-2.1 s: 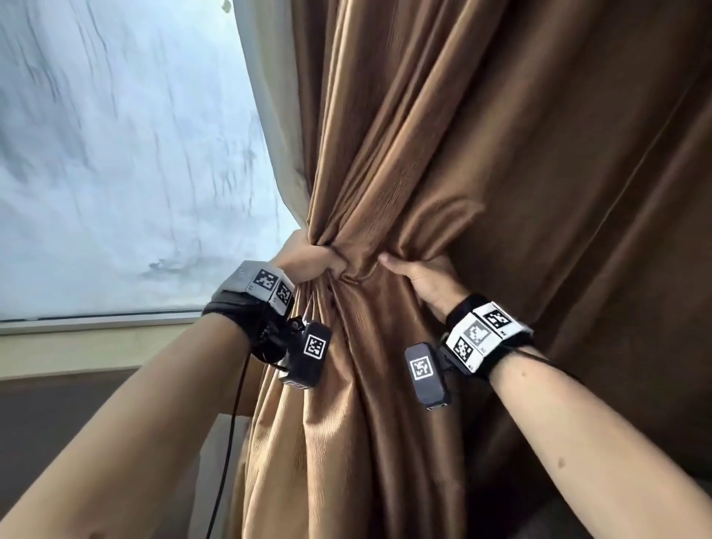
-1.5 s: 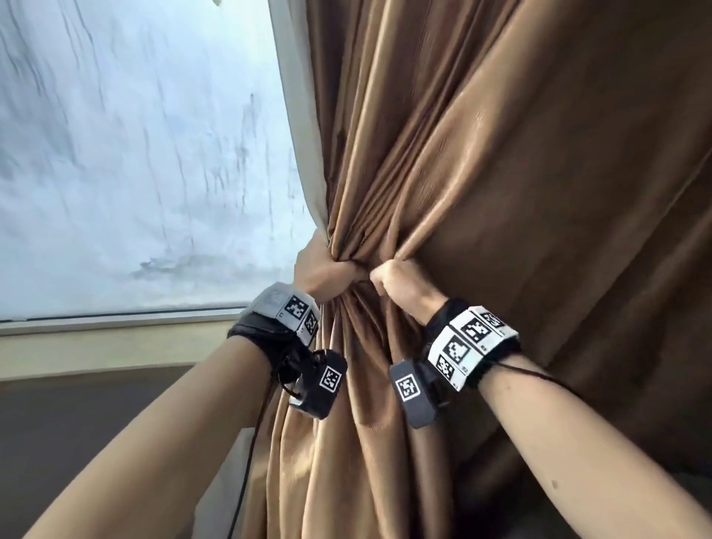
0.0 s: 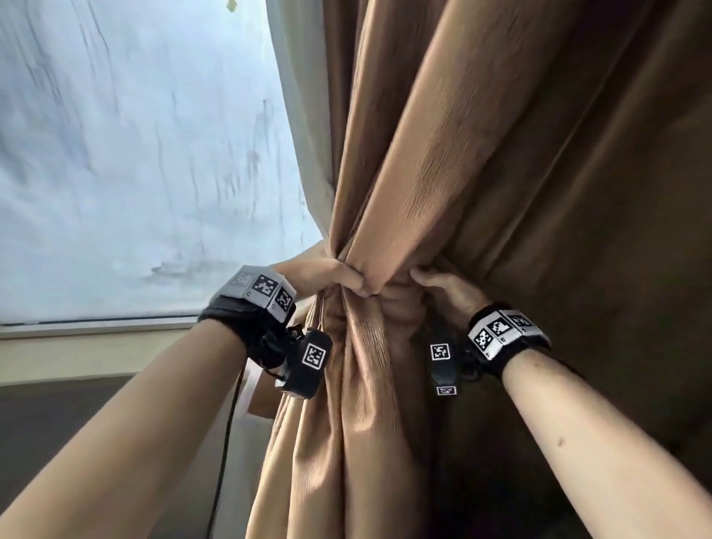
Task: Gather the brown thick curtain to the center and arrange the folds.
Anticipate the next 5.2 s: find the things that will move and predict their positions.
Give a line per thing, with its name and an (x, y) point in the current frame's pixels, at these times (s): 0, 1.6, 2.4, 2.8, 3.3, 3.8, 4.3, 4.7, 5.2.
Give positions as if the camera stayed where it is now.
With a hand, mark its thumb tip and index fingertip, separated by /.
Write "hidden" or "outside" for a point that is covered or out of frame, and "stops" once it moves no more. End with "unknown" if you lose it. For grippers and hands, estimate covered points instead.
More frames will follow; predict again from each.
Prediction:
brown thick curtain: (378, 267) (389, 243) (397, 255) (393, 256) (391, 245) (387, 244) (400, 256) (394, 260) (393, 255)
white sheer curtain: (307, 117) (321, 119) (307, 111) (308, 115) (317, 117) (325, 118) (309, 110) (317, 112) (308, 118)
brown fabric curtain tie: (264, 397) hidden (266, 409) (273, 409) (275, 420) (277, 432) (276, 409) (282, 399) (284, 400)
left hand: (365, 299)/(377, 278) (402, 243)/(349, 241) (382, 274)/(379, 237) (389, 278)/(382, 243) (387, 255)/(368, 232) (426, 260)/(373, 233) (390, 258)/(373, 229) (381, 290)/(388, 260) (382, 271)/(380, 243)
right hand: (402, 274)/(400, 255) (375, 307)/(388, 258) (443, 254)/(436, 245) (413, 247)/(407, 246) (402, 247)/(412, 273) (389, 315)/(384, 268) (473, 256)/(523, 273) (418, 274)/(418, 253) (414, 257)/(422, 251)

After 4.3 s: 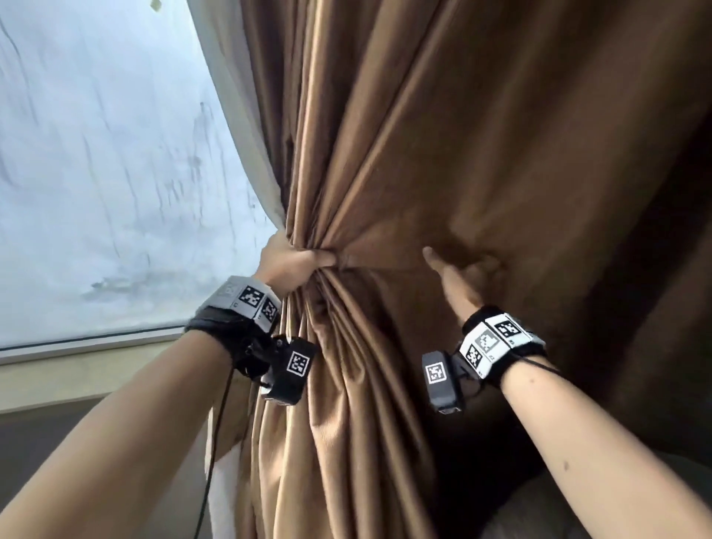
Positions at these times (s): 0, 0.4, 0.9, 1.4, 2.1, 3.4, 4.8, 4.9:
white sheer curtain: (243, 111) (249, 114) (241, 120) (291, 125) (278, 127) (261, 121) (261, 114) (261, 115)
brown fabric curtain tie: (230, 417) (235, 405) (237, 407) hidden hidden hidden (235, 399) (236, 402)
left hand: (338, 255)/(321, 228) (329, 287)/(337, 258) (330, 269)/(328, 241) (354, 263)/(318, 244) (363, 265)/(312, 242) (347, 266)/(321, 236) (346, 286)/(352, 251) (343, 289)/(352, 254)
right hand: (420, 249)/(469, 261) (367, 269)/(369, 249) (364, 254)/(370, 246) (355, 256)/(363, 280) (375, 274)/(369, 269) (381, 264)/(372, 276) (401, 250)/(394, 249) (389, 253)/(380, 251)

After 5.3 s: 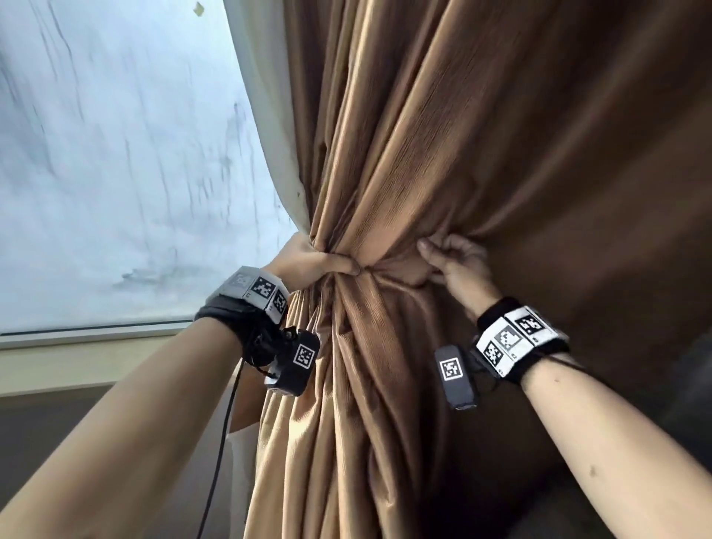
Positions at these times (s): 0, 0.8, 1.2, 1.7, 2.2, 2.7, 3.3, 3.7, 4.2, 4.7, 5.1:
brown thick curtain: (369, 253) (377, 234) (384, 246) (375, 253) (378, 253) (387, 257) (395, 254) (398, 254) (393, 246) (387, 243) (386, 252)
white sheer curtain: (271, 117) (308, 116) (309, 117) (270, 108) (279, 113) (284, 117) (297, 117) (313, 124) (331, 124) (298, 119) (290, 115)
brown fabric curtain tie: (247, 402) (256, 419) (265, 442) (249, 392) (253, 397) hidden hidden hidden hidden hidden (260, 388)
left hand: (358, 274)/(353, 245) (390, 288)/(379, 238) (387, 267)/(339, 243) (345, 268)/(343, 252) (352, 273)/(353, 254) (357, 260)/(347, 246) (370, 257)/(348, 239) (382, 265)/(345, 235) (430, 265)/(365, 240) (384, 250)/(349, 229) (377, 265)/(373, 240)
right hand: (417, 245)/(429, 251) (362, 244)/(368, 258) (416, 244)/(409, 249) (463, 268)/(487, 261) (397, 268)/(401, 253) (478, 282)/(487, 277) (443, 272)/(450, 286) (436, 275)/(437, 276) (381, 284)/(383, 268) (434, 269)/(453, 269) (462, 256)/(474, 252)

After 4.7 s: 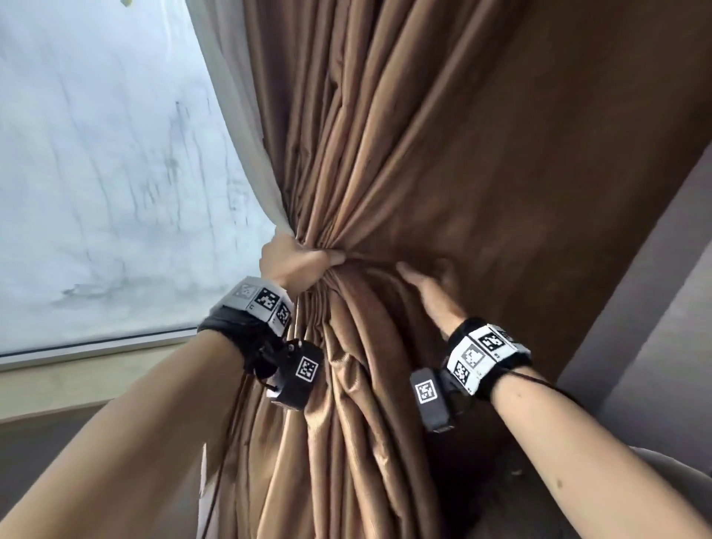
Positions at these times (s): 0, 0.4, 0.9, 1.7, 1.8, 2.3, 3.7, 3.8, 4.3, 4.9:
brown thick curtain: (345, 242) (345, 252) (345, 243) (351, 237) (355, 240) (354, 237) (363, 240) (363, 239) (366, 247) (384, 244)
white sheer curtain: (241, 117) (229, 113) (229, 115) (264, 116) (267, 121) (261, 120) (250, 119) (255, 116) (286, 123) (324, 143)
brown fabric curtain tie: hidden (215, 404) (214, 416) hidden hidden hidden hidden hidden hidden (257, 516)
left hand: (341, 250)/(305, 230) (334, 266)/(330, 241) (332, 254)/(319, 237) (374, 254)/(315, 229) (389, 251)/(322, 222) (362, 247)/(298, 233) (350, 249)/(296, 227) (357, 253)/(299, 234) (380, 264)/(320, 247) (367, 255)/(364, 270)
right hand: (393, 266)/(413, 265) (420, 251)/(434, 247) (382, 245)/(388, 250) (359, 299)/(362, 289) (358, 308)/(357, 290) (398, 269)/(384, 257) (392, 267)/(390, 269) (385, 262)/(374, 260) (370, 270)/(393, 250) (331, 261)/(408, 247)

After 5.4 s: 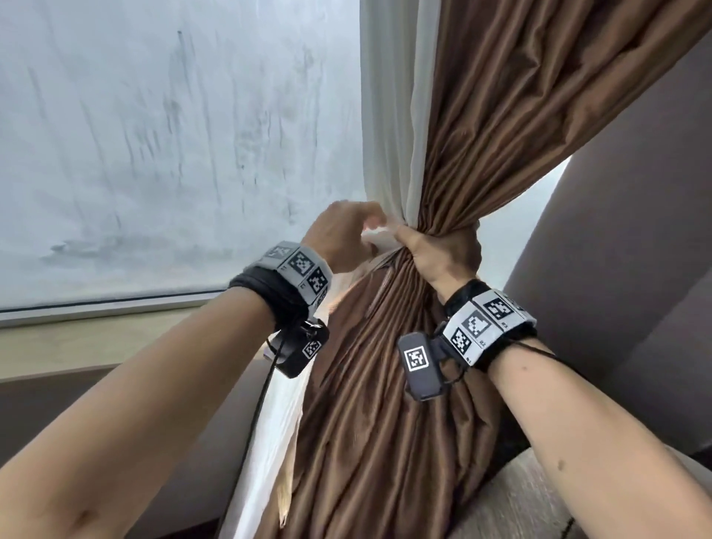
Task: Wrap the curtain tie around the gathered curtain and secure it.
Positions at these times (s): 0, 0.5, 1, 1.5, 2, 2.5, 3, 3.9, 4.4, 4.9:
brown thick curtain: (443, 217) (444, 218) (452, 225) (454, 231) (450, 237) (456, 236) (452, 229) (429, 220) (417, 227) (423, 225)
white sheer curtain: (394, 117) (402, 128) (399, 114) (398, 109) (394, 108) (400, 105) (398, 107) (328, 72) (318, 84) (331, 90)
brown fabric curtain tie: (289, 467) (294, 439) (335, 322) (299, 324) (335, 261) (365, 270) (367, 281) hidden hidden (478, 295)
left hand: (371, 244)/(379, 226) (390, 299)/(364, 277) (341, 282)/(359, 290) (323, 287)/(333, 294) (319, 218)/(303, 238) (376, 231)/(377, 228) (451, 256)/(433, 248) (442, 245)/(410, 189) (421, 256)/(417, 219) (436, 251)/(425, 211)
right hand: (394, 223)/(450, 221) (401, 221)/(455, 221) (402, 229)/(461, 230) (403, 235)/(462, 233) (392, 244)/(447, 232) (400, 240)/(444, 229) (404, 238)/(437, 228) (444, 259)/(442, 248) unknown

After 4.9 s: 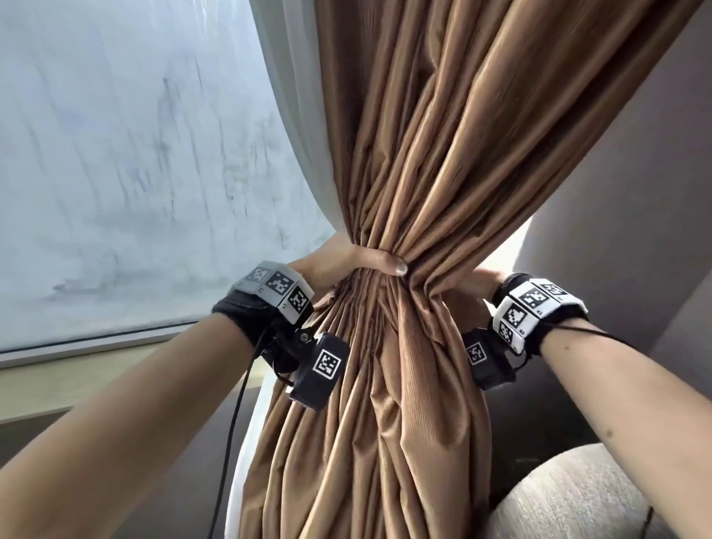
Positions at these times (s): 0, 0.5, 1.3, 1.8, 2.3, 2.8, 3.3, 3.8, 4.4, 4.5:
brown thick curtain: (398, 247) (402, 248) (428, 235) (439, 243) (456, 259) stops
white sheer curtain: (306, 122) (306, 118) (353, 125) (367, 127) (397, 145) (434, 153) stops
brown fabric curtain tie: (465, 311) (465, 296) (497, 339) (420, 323) (427, 308) (451, 298) (448, 295) (456, 307) (439, 297) (441, 295)
left hand: (412, 272)/(405, 231) (412, 280)/(401, 237) (459, 246)/(385, 226) (469, 251)/(391, 259) (412, 312)/(423, 281) (433, 327)/(441, 273) (440, 308)/(441, 271) (435, 312)/(443, 271) (443, 284)/(442, 268) (443, 284)/(444, 268)
right hand: (416, 291)/(419, 278) (438, 272)/(421, 272) (468, 291)/(484, 296) (375, 304)/(392, 297) (429, 299)/(436, 305) (450, 279)/(468, 297) (439, 279)/(464, 288) (475, 328)/(457, 318) (422, 307)/(428, 305) (426, 304)/(434, 301)

